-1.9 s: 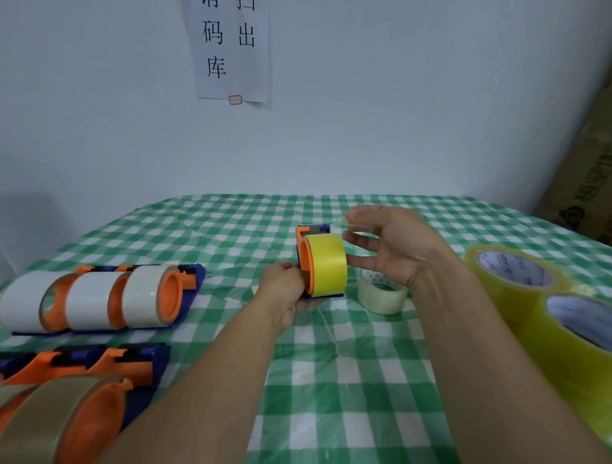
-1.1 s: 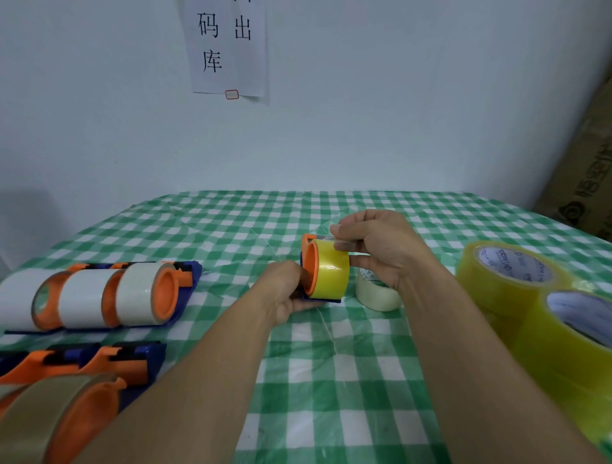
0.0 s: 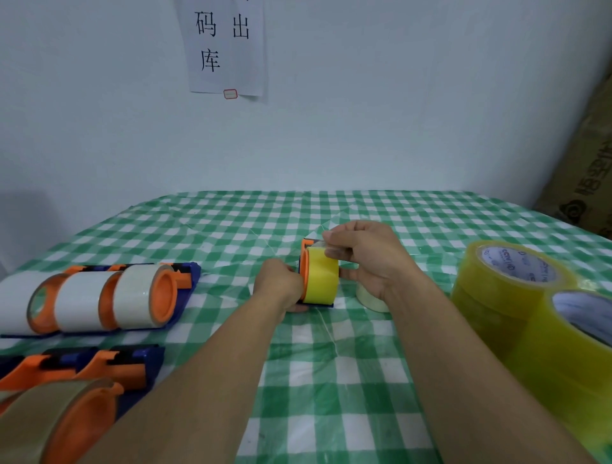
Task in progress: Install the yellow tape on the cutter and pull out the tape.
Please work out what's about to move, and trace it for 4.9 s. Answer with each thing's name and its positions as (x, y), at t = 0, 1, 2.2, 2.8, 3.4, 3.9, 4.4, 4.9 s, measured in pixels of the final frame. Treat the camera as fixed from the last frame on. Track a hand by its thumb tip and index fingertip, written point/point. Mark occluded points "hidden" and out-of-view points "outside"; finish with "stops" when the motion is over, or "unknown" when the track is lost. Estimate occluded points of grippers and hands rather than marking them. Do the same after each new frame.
small scrap of tape: (320, 236) (319, 218) (310, 305) (300, 307) (299, 312) (310, 305) (307, 309) (308, 312)
left hand: (300, 287)/(302, 285) (272, 244)/(283, 256) (295, 298)/(299, 298) (286, 296)/(297, 299) (296, 311)/(295, 309) (304, 314)/(303, 304) (303, 318)/(303, 312) (303, 316)/(301, 314)
right hand: (322, 237)/(331, 236) (325, 205)/(333, 210) (324, 304)/(321, 303) (310, 318)/(300, 306) (305, 324)/(297, 311) (311, 311)/(321, 313) (313, 316)/(314, 307) (308, 319)/(318, 315)

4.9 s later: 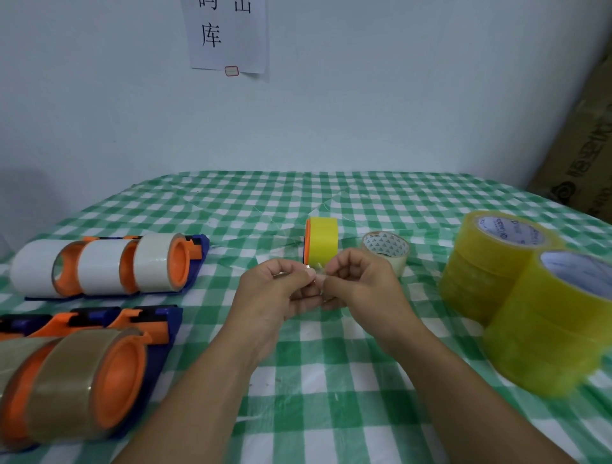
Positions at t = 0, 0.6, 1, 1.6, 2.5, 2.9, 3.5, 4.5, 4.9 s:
small scrap of tape: (318, 274) (318, 282) (317, 281) (320, 272) (322, 255) (361, 286) (429, 353) (490, 394) (490, 409)
left hand: (313, 277)/(311, 275) (316, 291)/(318, 278) (313, 280)/(324, 279) (317, 277)/(327, 278) (326, 258)/(333, 270) (357, 293)/(367, 304) (393, 334)/(402, 344) (410, 356)/(414, 361) (401, 354)/(405, 359)
right hand: (318, 281)/(326, 277) (317, 284)/(313, 276) (319, 277)/(320, 282) (324, 271)/(325, 264) (329, 260)/(324, 260) (357, 286)/(361, 292) (423, 349)/(435, 365) (480, 375)/(525, 402) (484, 383)/(526, 405)

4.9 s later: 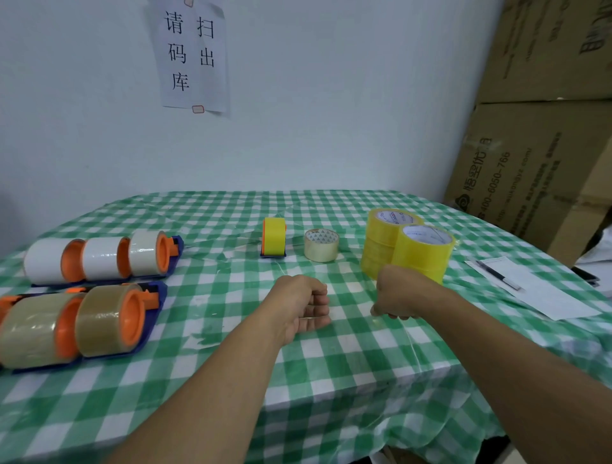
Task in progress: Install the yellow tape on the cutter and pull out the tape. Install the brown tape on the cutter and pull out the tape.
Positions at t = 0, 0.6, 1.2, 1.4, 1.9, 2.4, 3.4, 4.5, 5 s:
small scrap of tape: (375, 317) (367, 327) hidden hidden hidden hidden hidden hidden hidden
orange and blue tape dispenser: (136, 311) (136, 311) (136, 311) (136, 311) (134, 314) (195, 279) (235, 173) (260, 194) (260, 202)
brown tape roll: (108, 320) (108, 320) (108, 320) (108, 320) (116, 321) (188, 262) (239, 195) (253, 219) (254, 226)
left hand: (323, 292)/(326, 296) (289, 271)/(293, 274) (188, 234)/(189, 233) (158, 226)/(158, 226) (142, 220)/(140, 220) (164, 198)/(161, 197) (227, 180)/(245, 182) (246, 211)/(265, 211) (243, 222)/(264, 220)
right hand: (377, 309)/(394, 311) (313, 269)/(328, 273) (199, 261)/(209, 264) (150, 272)/(160, 282) (128, 287)/(129, 290) (182, 232)/(188, 235) (269, 180)/(277, 193) (262, 195)/(255, 224) (265, 202)/(252, 224)

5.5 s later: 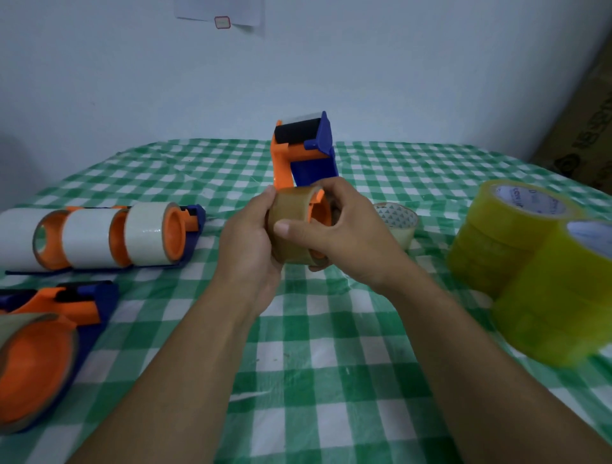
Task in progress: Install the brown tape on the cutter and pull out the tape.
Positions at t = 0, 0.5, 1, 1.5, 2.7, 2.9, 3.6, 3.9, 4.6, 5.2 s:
orange and blue tape dispenser: (303, 172) (287, 168) (300, 174) (300, 171) (285, 180) (283, 171) (275, 168) (267, 170) (301, 176) (300, 177)
brown tape roll: (298, 225) (286, 220) (301, 227) (306, 227) (297, 227) (298, 219) (296, 216) (302, 211) (390, 197) (389, 200)
left hand: (270, 190)/(308, 200) (260, 180)/(302, 196) (306, 210)/(316, 209) (311, 213)/(317, 207) (262, 183)/(289, 207) (257, 176)/(281, 205) (254, 175)/(278, 200) (261, 177)/(278, 197) (312, 206)/(312, 192) (310, 206)/(309, 194)
right hand: (276, 230)/(301, 199) (300, 197)/(301, 186) (313, 188)/(301, 207) (317, 191)/(305, 195) (286, 264)/(295, 190) (287, 265)/(296, 175) (291, 225)/(308, 182) (300, 223)/(313, 178) (368, 196)/(410, 174) (370, 205)/(412, 178)

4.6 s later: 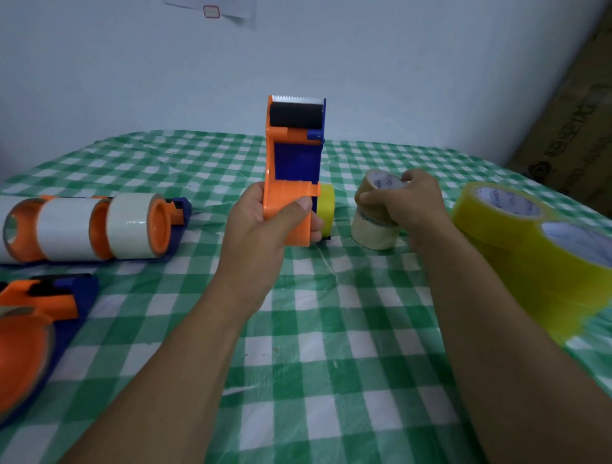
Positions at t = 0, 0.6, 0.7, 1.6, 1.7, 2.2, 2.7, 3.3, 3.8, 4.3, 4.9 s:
orange and blue tape dispenser: (294, 170) (292, 172) (291, 172) (298, 174) (304, 174) (348, 183) (361, 192) (318, 184) (297, 157) (276, 161) (289, 174)
brown tape roll: (380, 194) (378, 198) (378, 199) (380, 200) (390, 207) stops
yellow tape roll: (572, 260) (572, 260) (572, 260) (572, 260) (572, 260) (572, 260) outside (511, 263) (339, 207) (301, 212) (298, 227)
left hand: (304, 201)/(304, 188) (302, 201)/(301, 190) (302, 201)/(300, 189) (309, 201)/(308, 192) (315, 199)/(315, 192) (362, 203)/(359, 200) (377, 215)/(370, 211) (333, 205)/(331, 201) (304, 181)/(301, 180) (287, 182)/(284, 182) (289, 185)/(293, 196)
right hand: (357, 194)/(398, 174) (358, 203)/(399, 178) (357, 205)/(398, 178) (359, 210)/(398, 172) (368, 196)/(403, 166) (487, 192)/(492, 183) (559, 240)/(574, 232) (424, 173)/(429, 148) (332, 173)/(340, 160) (316, 176)/(302, 189) (312, 179)/(293, 221)

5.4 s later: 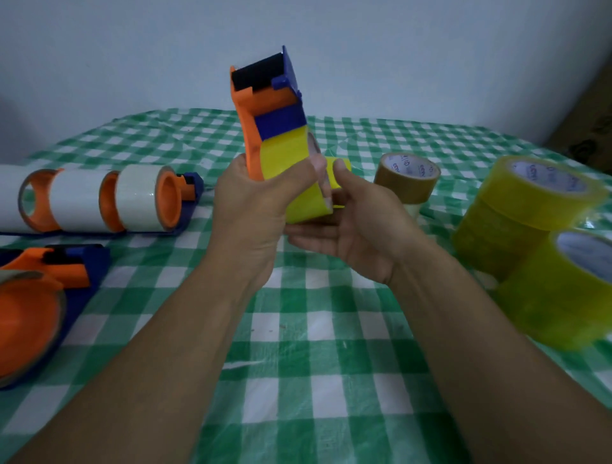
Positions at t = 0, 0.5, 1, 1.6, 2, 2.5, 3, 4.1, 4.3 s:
orange and blue tape dispenser: (274, 124) (295, 121) (310, 145) (310, 154) (314, 154) (310, 152) (316, 154) (317, 164) (321, 163)
yellow tape roll: (295, 175) (303, 178) (306, 197) (305, 204) (306, 203) (305, 203) (309, 208) (307, 217) (311, 217)
left hand: (321, 169)/(313, 163) (319, 171)/(318, 159) (297, 149)/(322, 179) (288, 165)/(313, 186) (293, 177)/(311, 187) (289, 188)/(308, 189) (294, 194)/(315, 190) (296, 175)/(316, 197) (301, 178)/(320, 197)
right hand: (331, 163)/(297, 193) (334, 168)/(295, 175) (306, 174)/(300, 207) (306, 189)/(308, 202) (313, 180)/(309, 203) (307, 213)/(313, 167) (312, 182)/(309, 179) (315, 189)/(314, 190) (325, 179)/(320, 188)

